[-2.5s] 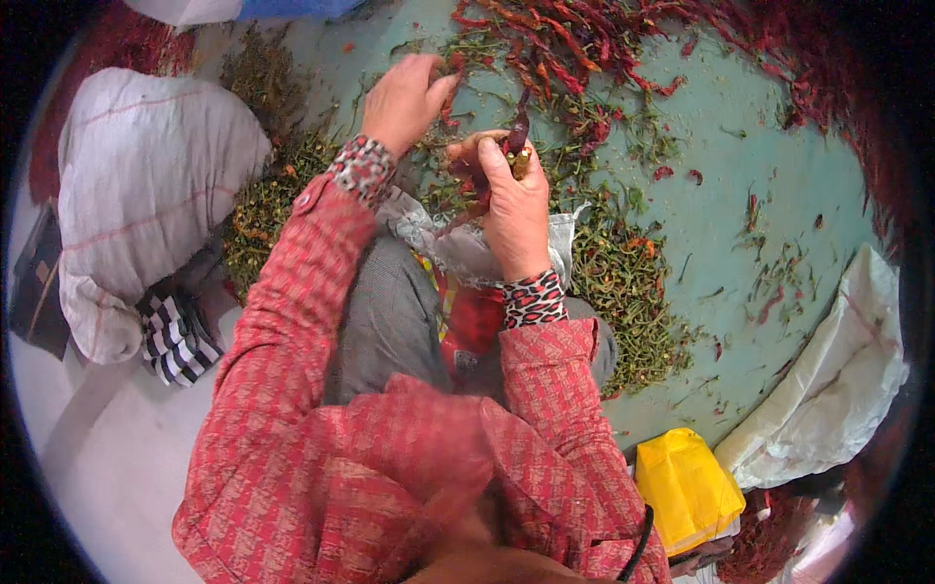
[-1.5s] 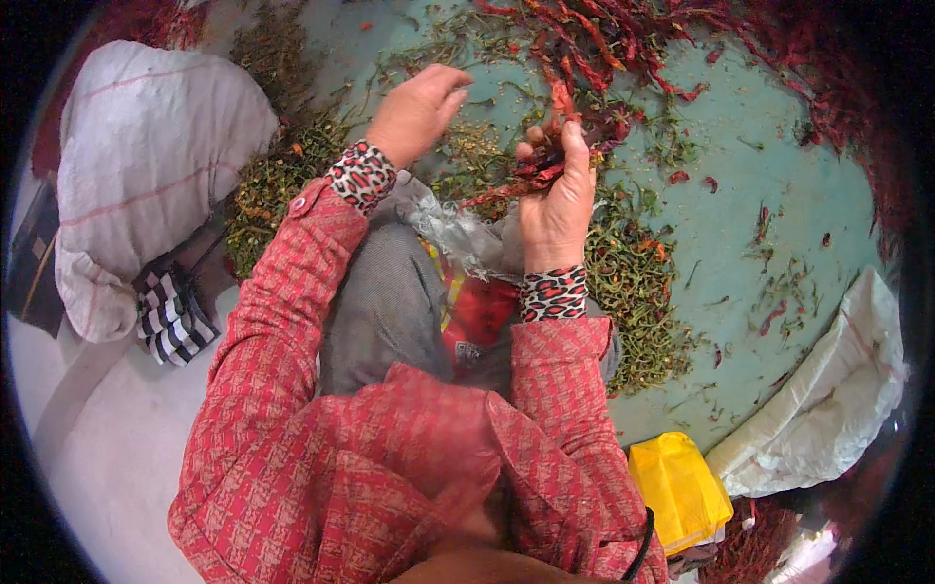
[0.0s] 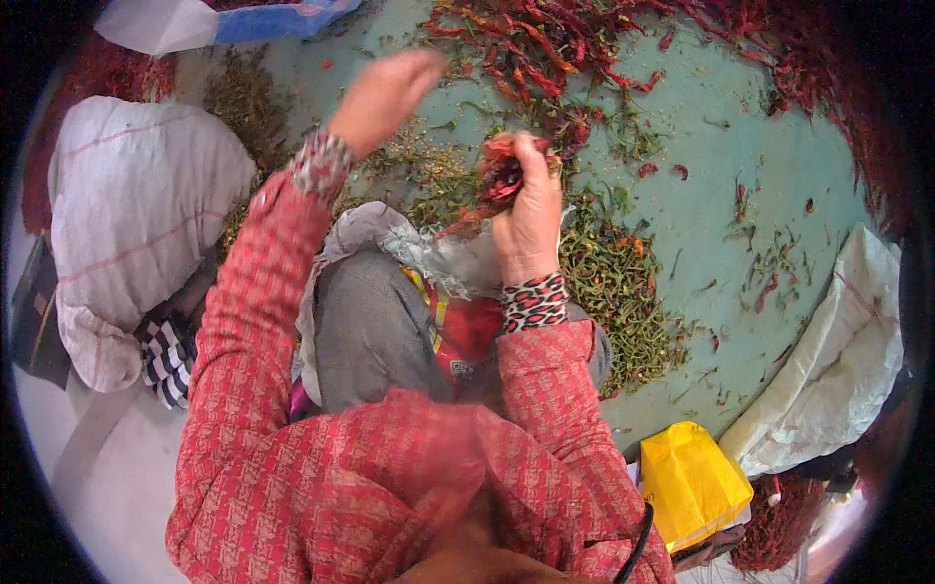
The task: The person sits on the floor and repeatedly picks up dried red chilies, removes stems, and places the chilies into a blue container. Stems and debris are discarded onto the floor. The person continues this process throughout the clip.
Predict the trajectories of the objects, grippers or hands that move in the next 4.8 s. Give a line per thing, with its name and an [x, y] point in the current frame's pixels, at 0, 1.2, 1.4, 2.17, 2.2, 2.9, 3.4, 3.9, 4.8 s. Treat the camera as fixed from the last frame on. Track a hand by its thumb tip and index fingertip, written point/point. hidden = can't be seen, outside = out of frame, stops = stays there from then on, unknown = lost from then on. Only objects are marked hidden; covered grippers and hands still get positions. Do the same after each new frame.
bunch of dried red chilies: [504, 172] [466, 163] [457, 169] [486, 172] [485, 173] [481, 178] [432, 197] [446, 209] [463, 193]
left hand: [437, 75]/[439, 65] [444, 142]/[447, 140] [433, 148]/[436, 149] [443, 47]/[440, 33] [441, 50]/[439, 36] [428, 94]/[414, 88] [406, 198]/[410, 184] [417, 226]/[424, 217] [429, 194]/[432, 188]
right hand: [527, 139]/[523, 137] [451, 159]/[445, 160] [439, 170]/[439, 170] [480, 146]/[473, 147] [485, 144]/[478, 147] [495, 141]/[492, 139] [410, 195]/[416, 186] [425, 211]/[440, 204] [446, 189]/[458, 185]

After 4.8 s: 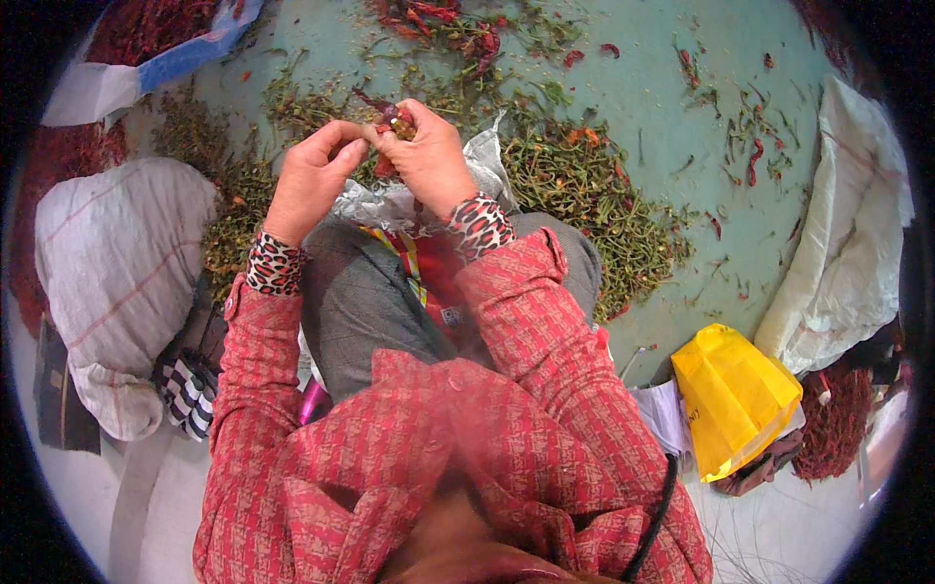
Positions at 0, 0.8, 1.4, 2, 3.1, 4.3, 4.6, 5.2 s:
bunch of dried red chilies: [392, 134] [408, 140] [413, 118] [398, 108] [391, 115] [409, 116] [397, 115] [379, 117]
thin dark red chili: hidden [423, 44] [382, 85] [396, 80] hidden hidden hidden hidden
long dried red chili: hidden hidden [283, 58] [283, 58] [283, 58] [306, 48] [305, 72] [358, 112]
yellow-orange dried chili: hidden hidden [308, 17] [308, 17] [405, 80] [439, 51] [412, 57] [377, 74]
left hand: [361, 147]/[364, 141] [398, 43]/[396, 32] [362, 106]/[359, 92] [360, 97]/[374, 86] [355, 136]/[354, 115] [313, 80]/[296, 89] [293, 114]/[292, 103] [349, 144]/[348, 134]
right hand: [373, 136]/[385, 130] [419, 102]/[417, 103] [407, 77]/[403, 85] [381, 99]/[387, 103] [370, 100]/[372, 101] [403, 77]/[404, 90] [379, 89]/[382, 92] [359, 112]/[361, 107]

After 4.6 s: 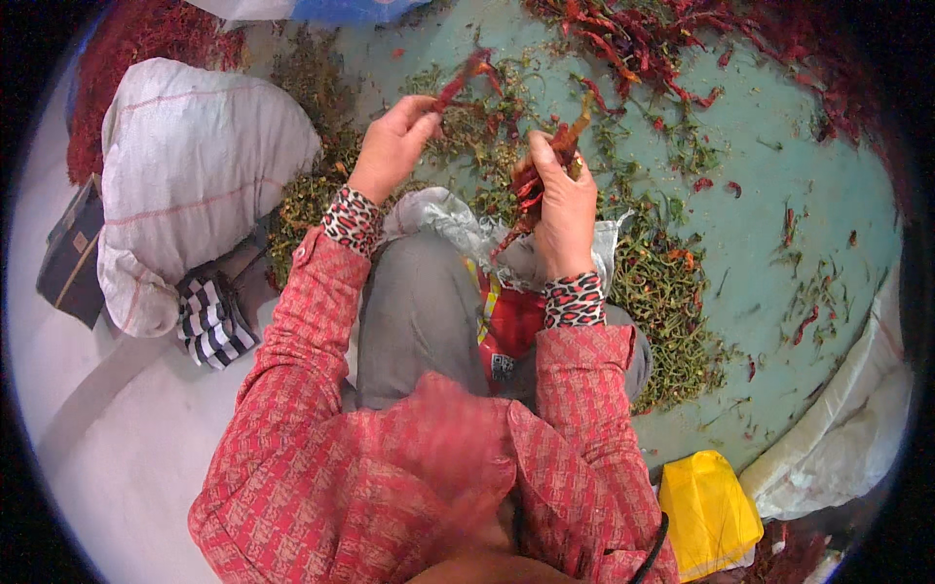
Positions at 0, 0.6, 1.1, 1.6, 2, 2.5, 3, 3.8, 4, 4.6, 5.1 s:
bunch of dried red chilies: [541, 172] [526, 168] [549, 168] [548, 168] [562, 170] [557, 168] [572, 167] [511, 172] [512, 172] [537, 168] [525, 168]
long dried red chili: [459, 80] [505, 152] hidden hidden hidden hidden hidden hidden hidden hidden hidden
yellow-orange dried chili: [576, 126] [540, 128] [605, 120] [585, 129] [614, 137] [605, 128] [627, 139] [511, 137] [510, 138] [567, 124] [539, 126]
small orange-red chili: [491, 74] [491, 74] [491, 74] [491, 111] [536, 155] [525, 161] [559, 141] hidden hidden hidden hidden
left hand: [435, 118]/[436, 106] [483, 176]/[484, 165] [450, 117]/[449, 102] [481, 112]/[485, 108] [482, 124]/[482, 104] [447, 100]/[453, 99] [487, 122]/[493, 114] [484, 149]/[491, 143] [476, 144]/[483, 142] [482, 77]/[491, 68] [470, 139]/[472, 130]
right hand: [535, 142]/[533, 143] [511, 155]/[511, 150] [557, 142]/[552, 134] [539, 145]/[540, 140] [566, 142]/[570, 139] [560, 140]/[557, 135] [577, 143]/[573, 141] [498, 158]/[495, 157] [497, 163]/[494, 161] [531, 149]/[530, 144] [508, 153]/[510, 147]

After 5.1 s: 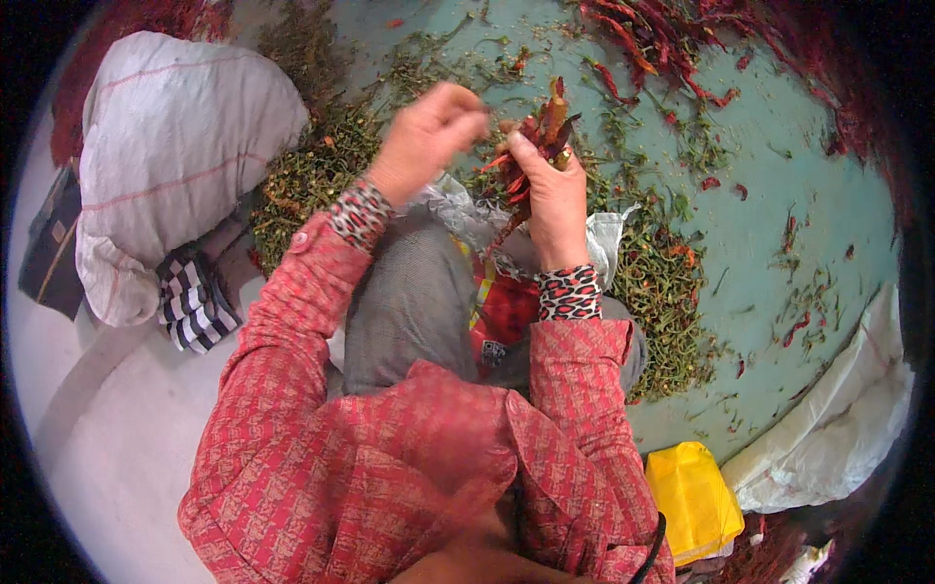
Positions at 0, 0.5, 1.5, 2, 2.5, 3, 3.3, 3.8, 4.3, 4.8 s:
bunch of dried red chilies: [535, 153] [592, 158] [590, 152] [622, 149] [637, 155] [651, 58] hidden hidden hidden hidden
yellow-orange dried chili: [554, 111] [645, 137] [625, 122] [628, 116] [684, 145] hidden hidden hidden hidden hidden
left hand: [477, 119]/[479, 109] [541, 94]/[557, 74] [555, 131]/[562, 118] [572, 132]/[568, 127] [638, 116]/[649, 107] [526, 164]/[526, 158] [543, 172]/[557, 163] [506, 169]/[515, 160] [496, 128]/[505, 120] [675, 187]/[685, 174]
right hand: [518, 137]/[520, 129] [596, 135]/[602, 130] [590, 125]/[588, 123] [605, 130]/[609, 129] [634, 142]/[635, 134] [645, 32]/[634, 40] outside [518, 159]/[517, 150] [601, 149]/[584, 148] [647, 152]/[634, 144]

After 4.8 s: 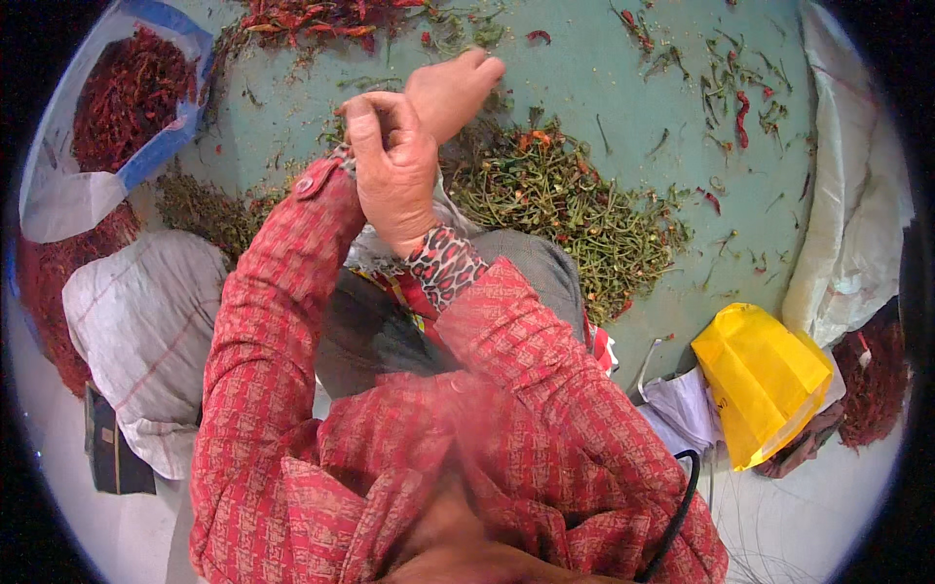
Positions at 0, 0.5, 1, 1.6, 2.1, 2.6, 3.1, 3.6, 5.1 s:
bunch of dried red chilies: hidden hidden hidden [361, 100] [379, 87] [338, 131] [319, 150] [340, 141] [341, 144]
short wrinkled red chili: hidden hidden hidden [230, 95] [230, 95] [230, 95] [230, 95] [230, 95] [246, 118]
left hand: [488, 88]/[489, 69] [309, 85]/[311, 70] [277, 46]/[274, 40] [332, 143]/[331, 135] [279, 15]/[273, 13] [293, 127]/[300, 116] [267, 142]/[277, 139] [215, 89]/[208, 78] [236, 128]/[250, 112]
right hand: [354, 110]/[351, 110] [395, 89]/[370, 94] [368, 93]/[351, 98] [333, 107]/[331, 111] [360, 94]/[344, 99] [331, 106]/[320, 108] [307, 159]/[311, 158] [326, 117]/[324, 123] [318, 126]/[315, 123]

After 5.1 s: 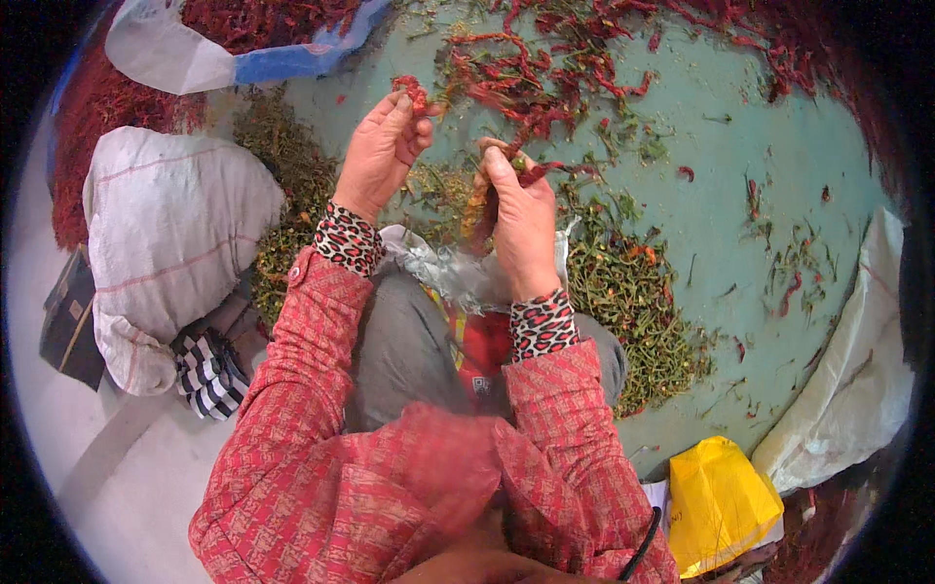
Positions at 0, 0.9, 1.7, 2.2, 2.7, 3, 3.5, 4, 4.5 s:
bunch of dried red chilies: [504, 182] [470, 191] [531, 197] [538, 193] [526, 197] [525, 197] [503, 199] [510, 191] [483, 192]
short wrinkled red chili: [413, 96] [435, 159] hidden hidden hidden hidden hidden hidden hidden
slender dried red chili: hidden hidden hidden hidden hidden hidden [401, 141] [470, 185] [452, 223]
left hand: [401, 100]/[420, 93] [423, 160]/[445, 160] [504, 130]/[506, 99] [344, 148]/[345, 136] [339, 253]/[337, 246] [366, 199]/[362, 198] [420, 169]/[422, 167] [473, 119]/[478, 105] [449, 158]/[465, 149]
right hand: [495, 155]/[485, 147] [440, 188]/[430, 185] [538, 150]/[538, 139] [540, 146]/[534, 137] [526, 149]/[517, 143] [527, 150]/[520, 145] [488, 161]/[484, 157] [504, 152]/[506, 150] [471, 168]/[461, 164]

